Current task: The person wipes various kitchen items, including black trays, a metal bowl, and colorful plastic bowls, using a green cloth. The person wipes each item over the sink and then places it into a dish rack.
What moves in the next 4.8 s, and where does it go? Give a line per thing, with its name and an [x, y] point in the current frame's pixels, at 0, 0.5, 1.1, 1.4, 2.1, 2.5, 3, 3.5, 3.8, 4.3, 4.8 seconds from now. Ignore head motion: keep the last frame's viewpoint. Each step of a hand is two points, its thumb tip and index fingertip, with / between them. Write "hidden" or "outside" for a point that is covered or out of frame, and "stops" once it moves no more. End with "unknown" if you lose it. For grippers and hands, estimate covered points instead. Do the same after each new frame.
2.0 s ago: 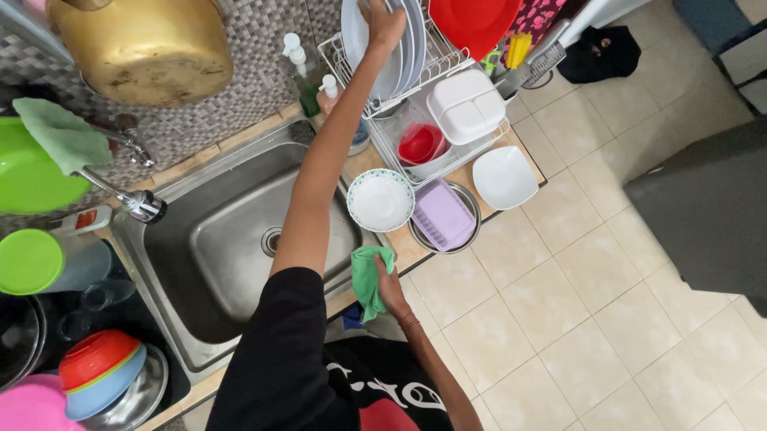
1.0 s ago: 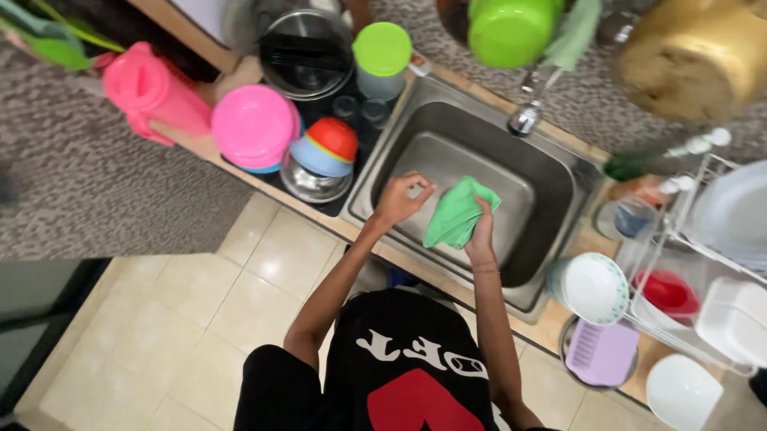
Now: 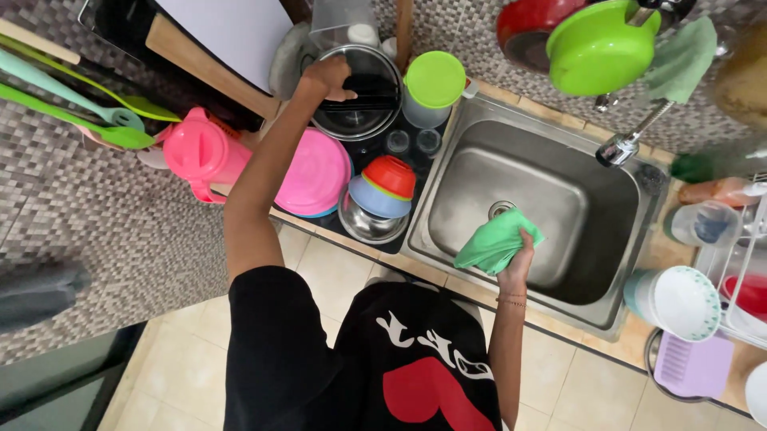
green cloth: [495, 241] [491, 235] [509, 206] [507, 137] [534, 188] [549, 195] [523, 230] [539, 271] [542, 268] [540, 236] [522, 250]
black square tray: [360, 87] [350, 80] [378, 96] [510, 175] [535, 185] [518, 212] [526, 219] [530, 232] [523, 217] [493, 217] [513, 209]
left hand: [353, 102]/[344, 81] [315, 66]/[322, 42] [331, 100]/[330, 90] [459, 174]/[459, 160] [480, 201]/[485, 176] [467, 217]/[471, 195] [480, 222]/[482, 196] [536, 278]/[558, 259] [495, 262]/[473, 227] [447, 217]/[455, 214] [460, 210]/[472, 225]
right hand: [524, 228]/[509, 218] [520, 221]/[504, 211] [557, 207]/[531, 181] [498, 153]/[487, 141] [506, 210]/[516, 177] [548, 224]/[541, 188] [524, 263]/[521, 233] [570, 225]/[546, 217] [564, 232]/[546, 216] [550, 229]/[546, 219] [500, 279]/[500, 249]

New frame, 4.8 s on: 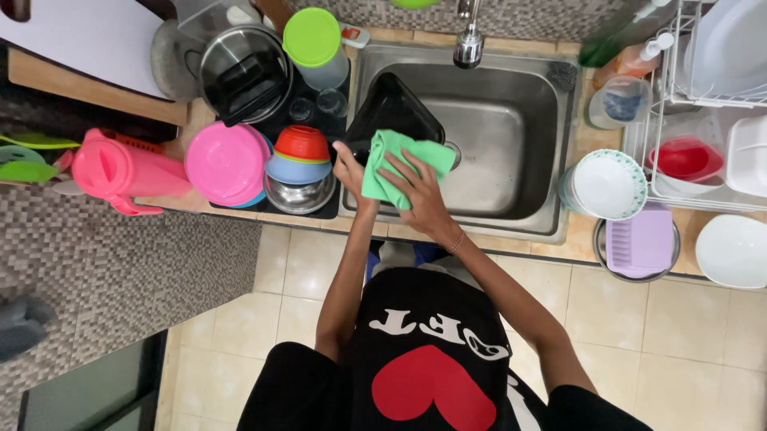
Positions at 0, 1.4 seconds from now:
green cloth: [404, 165] [381, 183]
black square tray: [393, 129] [357, 123]
left hand: [339, 144]/[361, 157] [271, 159]/[297, 135]
right hand: [395, 200]/[380, 170] [378, 198]/[365, 179]

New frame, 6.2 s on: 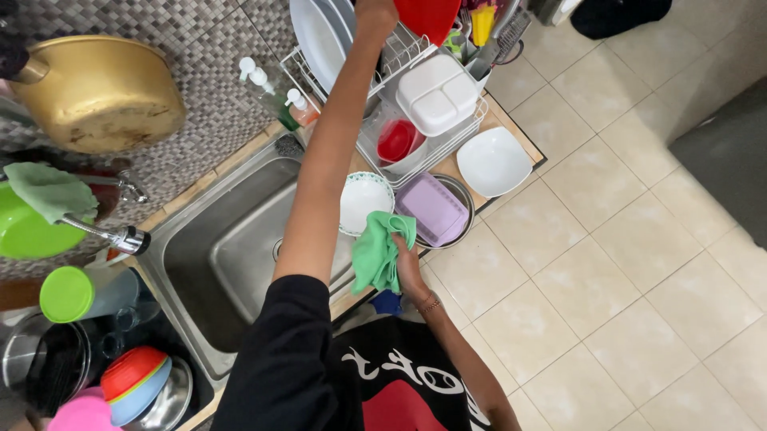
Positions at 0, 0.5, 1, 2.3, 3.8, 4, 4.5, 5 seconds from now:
green cloth: [381, 251] [378, 247] [340, 247] [221, 342] [87, 414] [54, 374] [147, 316] [169, 319]
black square tray: [58, 363] [58, 363] [58, 363] [35, 368] [63, 374] [128, 363] [170, 338] [184, 328]
right hand: [396, 235]/[391, 228] [393, 229]/[386, 222] [345, 226]/[341, 218] [211, 322]/[210, 318] [124, 394]/[56, 412] [89, 362]/[6, 374] [176, 317]/[100, 313] [192, 320]/[147, 307]

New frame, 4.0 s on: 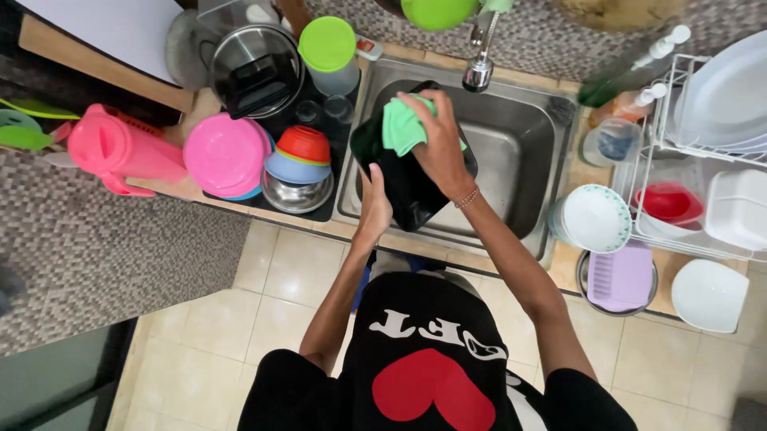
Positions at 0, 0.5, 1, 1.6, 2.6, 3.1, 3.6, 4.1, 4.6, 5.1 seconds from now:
green cloth: [405, 125] [466, 148] [457, 161] [438, 179] [495, 190] [478, 153] [462, 164] [430, 207] [447, 194] [489, 172]
black square tray: [411, 162] [447, 175] [436, 173] [436, 157] [437, 179] [437, 163] [429, 175] [405, 158] [421, 156] [444, 189]
left hand: [361, 155]/[361, 136] [419, 181]/[406, 161] [410, 179]/[392, 166] [428, 185]/[413, 153] [374, 165]/[398, 166] [410, 183]/[423, 178] [407, 186]/[419, 184] [365, 175]/[385, 163] [380, 182]/[395, 170] [397, 192]/[408, 207]
right hand: [417, 138]/[400, 94] [468, 167]/[458, 114] [464, 178]/[461, 138] [444, 170]/[446, 156] [477, 178]/[475, 170] [472, 157]/[491, 123] [455, 152]/[458, 119] [407, 234]/[398, 197] [413, 207]/[400, 169] [488, 148]/[487, 123]

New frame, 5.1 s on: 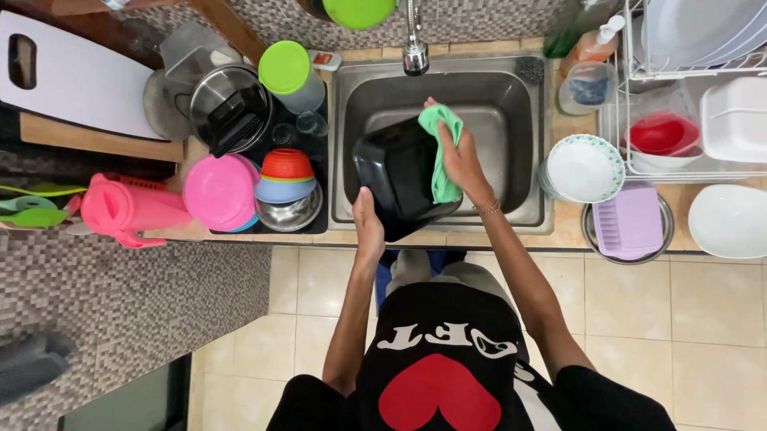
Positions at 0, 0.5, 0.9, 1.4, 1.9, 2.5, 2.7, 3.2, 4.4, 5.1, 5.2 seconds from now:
green cloth: [442, 150] [506, 171] [527, 204] [659, 226] outside outside outside outside outside outside outside
black square tray: hidden hidden hidden hidden outside [765, 1] outside outside [749, 3] outside outside
black square tray: [405, 176] [431, 187] [492, 166] [602, 187] outside outside outside outside outside outside outside
left hand: [364, 190]/[379, 201] [386, 187]/[394, 204] [480, 192]/[475, 194] [576, 231]/[577, 233] outside outside outside outside outside outside outside
right hand: [435, 127]/[428, 103] [505, 140]/[497, 148] [517, 186]/[514, 178] [643, 201]/[641, 192] outside outside outside outside outside outside outside

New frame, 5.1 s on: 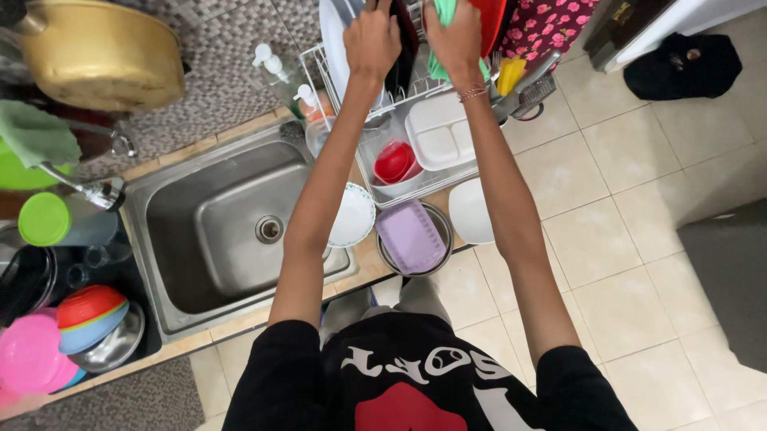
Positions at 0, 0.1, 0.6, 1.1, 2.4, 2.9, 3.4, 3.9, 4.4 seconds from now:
green cloth: [448, 36] [447, 47] [289, 210] [156, 288] [148, 285] outside [26, 290] [48, 288] [52, 273]
black square tray: [22, 283] [22, 283] [22, 283] [10, 286] outside [146, 261] [155, 282] [133, 296] [154, 283]
left hand: [394, 17]/outside [392, 30]/[391, 14] [231, 256]/[230, 250] [4, 301]/outside outside [43, 312]/[73, 297] [51, 328]/[77, 304] [36, 341]/[58, 319] [51, 326]/[79, 311]
right hand: [425, 4]/[438, 8] [426, 6]/outside [274, 187]/[274, 179] [131, 268]/[138, 267] [157, 253]/[140, 254] [17, 317]/outside [43, 308]/[22, 286] [65, 310]/[45, 293] [61, 294]/[51, 275]

